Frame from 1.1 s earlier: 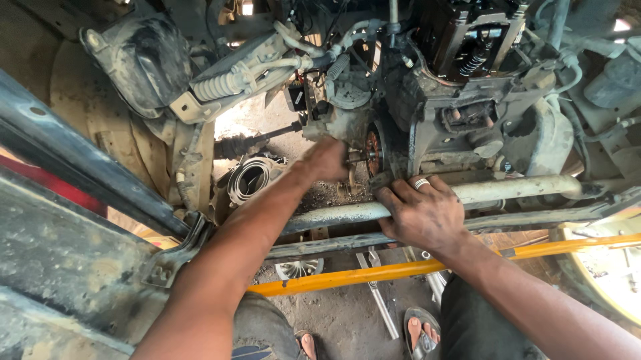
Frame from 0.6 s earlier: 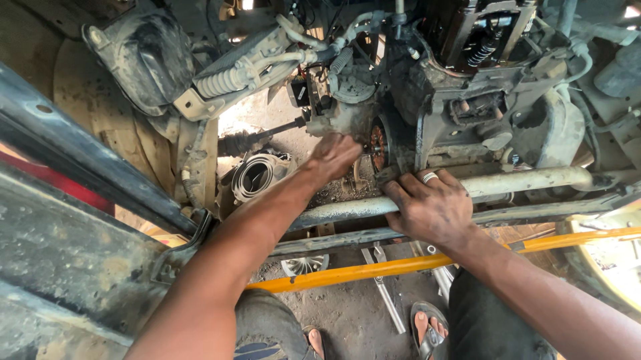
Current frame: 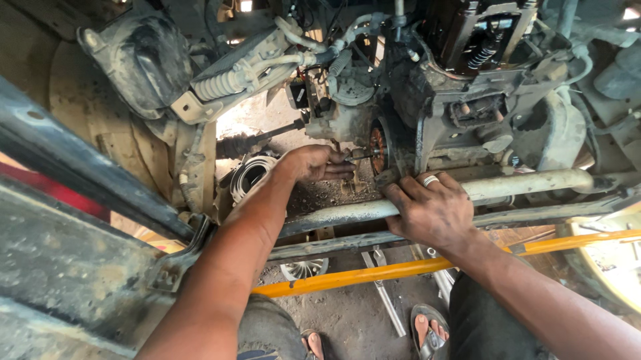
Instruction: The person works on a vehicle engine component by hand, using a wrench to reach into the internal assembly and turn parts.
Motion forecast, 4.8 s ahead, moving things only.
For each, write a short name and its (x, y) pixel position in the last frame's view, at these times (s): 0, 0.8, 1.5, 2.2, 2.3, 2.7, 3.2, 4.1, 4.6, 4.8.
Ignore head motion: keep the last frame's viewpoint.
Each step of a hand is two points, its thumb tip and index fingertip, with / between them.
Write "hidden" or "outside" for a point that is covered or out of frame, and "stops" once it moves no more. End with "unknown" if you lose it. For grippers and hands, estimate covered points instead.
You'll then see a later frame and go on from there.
metal socket wrench: (351, 156) (353, 153) (346, 153) (346, 154) (345, 155) (346, 155) (344, 155) (332, 158) (330, 148) (332, 147)
left hand: (344, 154)/(347, 156) (327, 152)/(324, 158) (340, 150)/(346, 153) (348, 155)/(347, 159) (349, 156)/(346, 161) (342, 158)/(345, 165) (348, 162)/(340, 157) (330, 155)/(335, 166) (336, 147)/(335, 159) (340, 148)/(333, 156)
right hand: (392, 213)/(387, 189) (389, 213)/(384, 188) (389, 213)/(383, 188) (390, 213)/(385, 187) (390, 213)/(386, 187) (389, 214)/(385, 188) (390, 214)/(385, 188) (370, 212)/(378, 187) (345, 153)/(344, 146) (347, 143)/(351, 142)

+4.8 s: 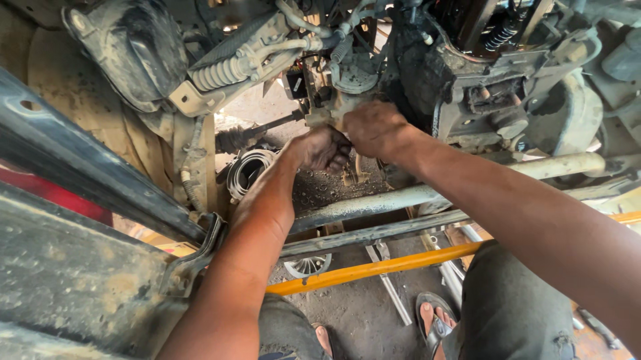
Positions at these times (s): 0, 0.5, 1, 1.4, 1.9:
metal socket wrench: (343, 139) (363, 140) stops
left hand: (348, 139)/(342, 148) (363, 150)/(367, 146) (364, 149)/(368, 144) (367, 148)/(372, 146) (368, 150)/(371, 135)
right hand: (361, 134)/(363, 133) (364, 125)/(364, 124) (362, 114)/(361, 110) (357, 114)/(358, 109) (365, 122)/(372, 114)

